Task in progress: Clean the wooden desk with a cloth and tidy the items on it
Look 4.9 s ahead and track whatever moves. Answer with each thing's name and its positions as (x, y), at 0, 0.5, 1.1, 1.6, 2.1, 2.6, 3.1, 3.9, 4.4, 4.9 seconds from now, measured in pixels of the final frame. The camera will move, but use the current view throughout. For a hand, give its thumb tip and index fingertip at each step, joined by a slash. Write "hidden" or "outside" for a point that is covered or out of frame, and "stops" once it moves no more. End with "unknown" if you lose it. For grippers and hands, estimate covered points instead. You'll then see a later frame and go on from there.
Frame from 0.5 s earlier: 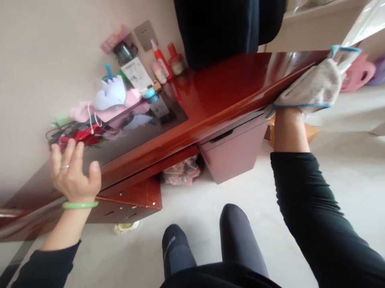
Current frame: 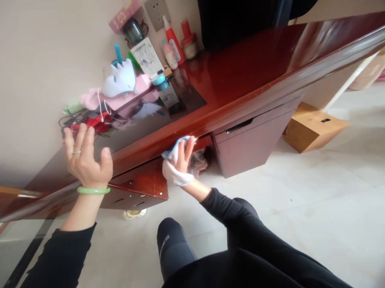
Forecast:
white cloth with blue trim: (177, 160) (253, 126) (277, 113) (248, 125) (247, 128) (245, 132) (228, 148) (245, 139) (250, 134) (256, 129)
left hand: (111, 149)/(93, 128) (113, 151)/(96, 128) (112, 153)/(100, 129) (113, 154)/(101, 130) (114, 153)/(102, 130) (115, 152)/(104, 131) (113, 152)/(105, 134) unknown
right hand: (167, 162)/(169, 145) (255, 114)/(278, 100) (291, 91)/(299, 75) (252, 110)/(265, 95) unknown

